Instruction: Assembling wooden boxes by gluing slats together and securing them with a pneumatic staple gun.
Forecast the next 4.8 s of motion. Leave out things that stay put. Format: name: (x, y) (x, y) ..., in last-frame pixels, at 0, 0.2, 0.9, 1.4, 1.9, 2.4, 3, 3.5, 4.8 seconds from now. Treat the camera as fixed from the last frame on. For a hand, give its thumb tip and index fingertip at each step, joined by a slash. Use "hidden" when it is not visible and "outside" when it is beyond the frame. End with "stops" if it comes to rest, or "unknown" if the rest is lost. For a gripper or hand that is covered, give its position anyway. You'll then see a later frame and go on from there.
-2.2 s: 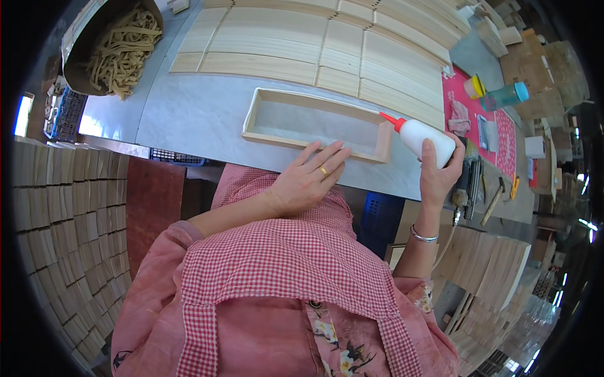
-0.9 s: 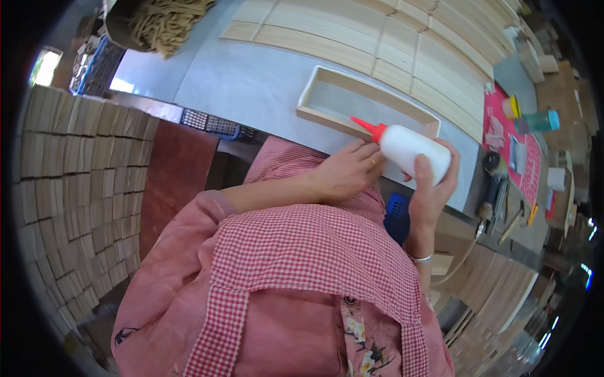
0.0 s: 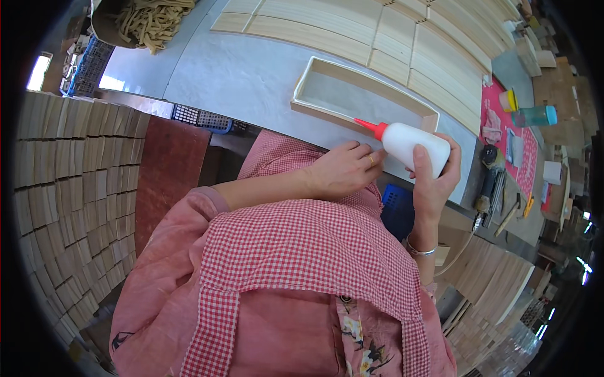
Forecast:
white glue bottle with red nozzle: (413, 147) (427, 159) (461, 189) (477, 179) (498, 105) (489, 102) stops
rectangular wooden box frame: (363, 100) (363, 100) (363, 100) (363, 100) (363, 100) (363, 100) (363, 100) (363, 100) (348, 128)
flat wooden base panel: hidden hidden hidden hidden hidden hidden (422, 257) (525, 249) (356, 102)
left hand: (368, 175)/(377, 165) (369, 176)/(379, 165) (367, 177)/(377, 166) (366, 178)/(375, 168) (323, 162)/(341, 154) (308, 128)/(328, 122) (314, 140)/(335, 130) (313, 133)/(325, 116) (289, 109)/(285, 99)
right hand: (417, 149)/(435, 136) (432, 161)/(448, 151) (467, 190)/(478, 185) (479, 185)/(487, 183) (491, 106)/(505, 110) (499, 222)/(499, 226) (413, 241)/(408, 262) (490, 243)/(508, 249) (404, 145)/(399, 98)

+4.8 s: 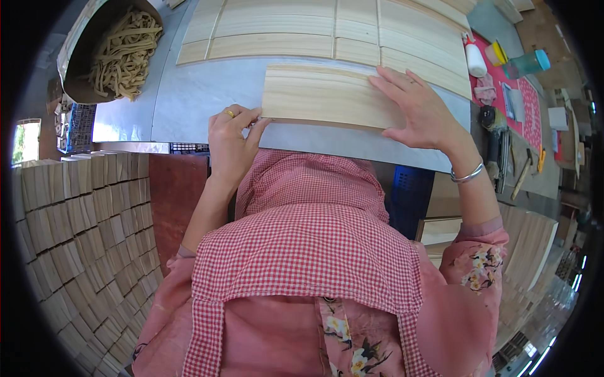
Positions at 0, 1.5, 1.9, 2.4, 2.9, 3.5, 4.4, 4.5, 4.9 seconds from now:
rectangular wooden box frame: (330, 124) hidden hidden hidden hidden hidden hidden hidden (373, 114)
flat wooden base panel: (332, 96) (339, 98) (331, 96) (335, 97) (337, 99) (352, 102) (382, 114) (380, 113) (385, 108)
yellow pneumatic staple gun: (492, 132) (492, 132) (492, 129) (478, 157) (471, 157) (472, 166) (461, 167) (460, 166) (410, 162)
left hand: (265, 121)/(259, 113) (247, 128)/(237, 120) (383, 126)/(387, 92) (387, 123)/(385, 98) (390, 124)/(389, 98) (290, 121)/(294, 87) (342, 130)/(346, 93) (337, 131)/(342, 95) (325, 137)/(326, 102)
right hand: (391, 129)/(373, 82) (456, 142)/(466, 128) (486, 148)/(495, 141) (470, 181)/(472, 182) (457, 187)/(461, 183) (459, 188)/(466, 181) (441, 194)/(449, 189) (442, 192)/(450, 187) (398, 190)/(412, 177)

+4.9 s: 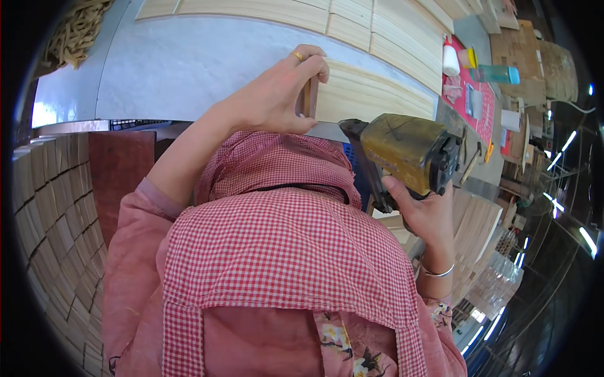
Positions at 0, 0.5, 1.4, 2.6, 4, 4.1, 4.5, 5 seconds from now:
rectangular wooden box frame: (359, 99) (361, 101) (213, 95) (259, 74) (261, 79) (262, 79) (259, 75) (300, 89)
flat wooden base panel: (373, 95) (376, 95) (222, 86) (266, 58) (267, 67) (267, 67) (263, 63) (297, 78)
yellow pneumatic staple gun: (404, 156) (395, 152) (407, 113) (396, 132) (406, 116) (406, 115) (412, 114) (446, 143)
left hand: (308, 118)/(318, 81) (311, 116)/(322, 80) (241, 176)/(204, 137) (177, 42)/(170, 42) (173, 44)/(164, 46) (173, 44)/(163, 46) (176, 48)/(162, 47) (304, 98)/(308, 60)
right hand: (388, 180)/(399, 167) (376, 178)/(388, 166) (397, 141)/(416, 124) (390, 166)/(417, 138) (401, 147)/(422, 126) (400, 144)/(419, 125) (402, 142)/(418, 126) (430, 162)/(439, 155)

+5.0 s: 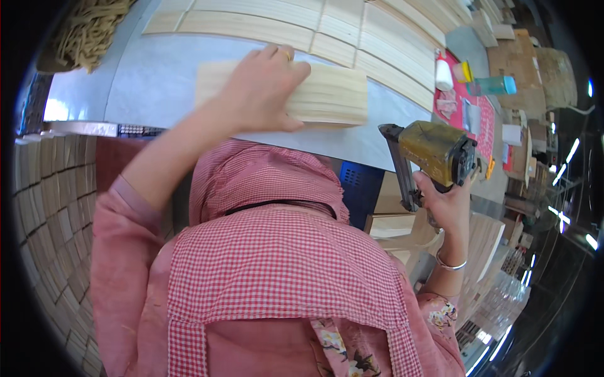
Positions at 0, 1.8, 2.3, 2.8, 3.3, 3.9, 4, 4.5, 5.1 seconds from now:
rectangular wooden box frame: (288, 104) (329, 111) (323, 110) (313, 106) (311, 101) (298, 97) (299, 97) (308, 101) (267, 83)
flat wooden base panel: (288, 94) (333, 105) (329, 105) (324, 100) (323, 97) (309, 87) (309, 87) (315, 96) (267, 87)
yellow pneumatic staple gun: (432, 154) (413, 151) (414, 149) (347, 162) (352, 161) (328, 122) (327, 120) (444, 114) (448, 140)
left hand: (291, 113)/(295, 77) (280, 132)/(292, 92) (275, 139)/(280, 77) (275, 138)/(266, 70) (278, 136)/(263, 68) (278, 136)/(261, 68) (278, 136)/(261, 68) (272, 143)/(253, 76) (187, 101)/(189, 112)
right hand: (418, 175)/(429, 168) (402, 176)/(410, 166) (399, 170)/(407, 166) (343, 193)/(358, 171) (339, 196)/(364, 173) (332, 162)/(359, 135) (331, 162)/(357, 136) (432, 136)/(442, 133) (445, 154)/(455, 149)

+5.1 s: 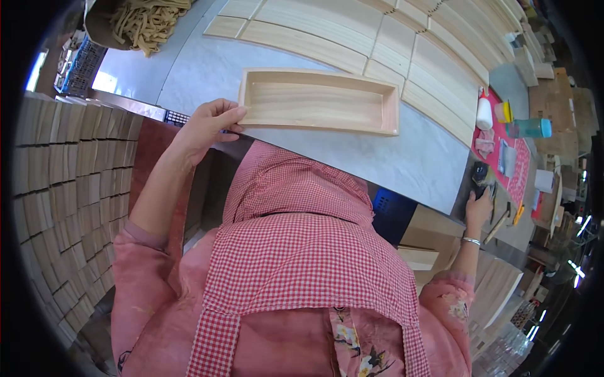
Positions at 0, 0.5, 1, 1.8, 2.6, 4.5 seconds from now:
rectangular wooden box frame: (319, 102) (321, 102) (316, 95) (314, 94) (264, 60) hidden
flat wooden base panel: (319, 106) (321, 108) (316, 99) (314, 96) (263, 64) hidden
left hand: (242, 106)/(241, 116) (238, 107)/(240, 116) (241, 89)/(232, 80) (366, 140)/(359, 133) (304, 132)/(254, 95) unknown
right hand: (476, 193)/(486, 189) (383, 96)/(390, 112) (378, 101)/(377, 129) (379, 108)/(367, 127) (340, 104)/(346, 85) (429, 129)/(437, 113)

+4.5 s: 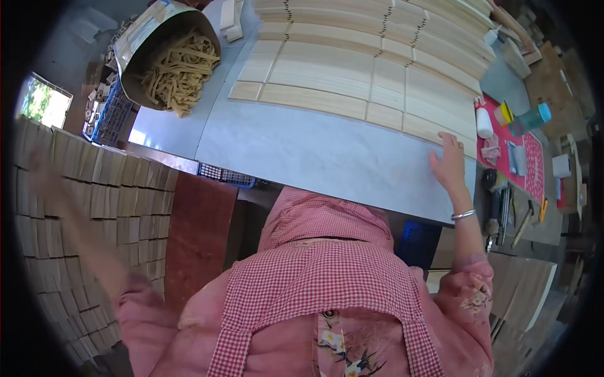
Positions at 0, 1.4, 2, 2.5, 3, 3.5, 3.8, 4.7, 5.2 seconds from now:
foldable wooden slat frame: (363, 110) (360, 131) (354, 143) (354, 141) (352, 143) (335, 151) (334, 154) (353, 142) (356, 145)
tan rubber band: hidden hidden hidden hidden hidden (208, 55) (210, 55) (311, 133) (343, 154)
right hand: (433, 152)/(437, 135) (382, 161)/(382, 154) (360, 165)/(366, 161) (319, 169)/(305, 159) (320, 172)/(304, 162) (215, 62)/(215, 56) (224, 59)/(226, 54) (317, 139)/(325, 136) (386, 190)/(385, 183)

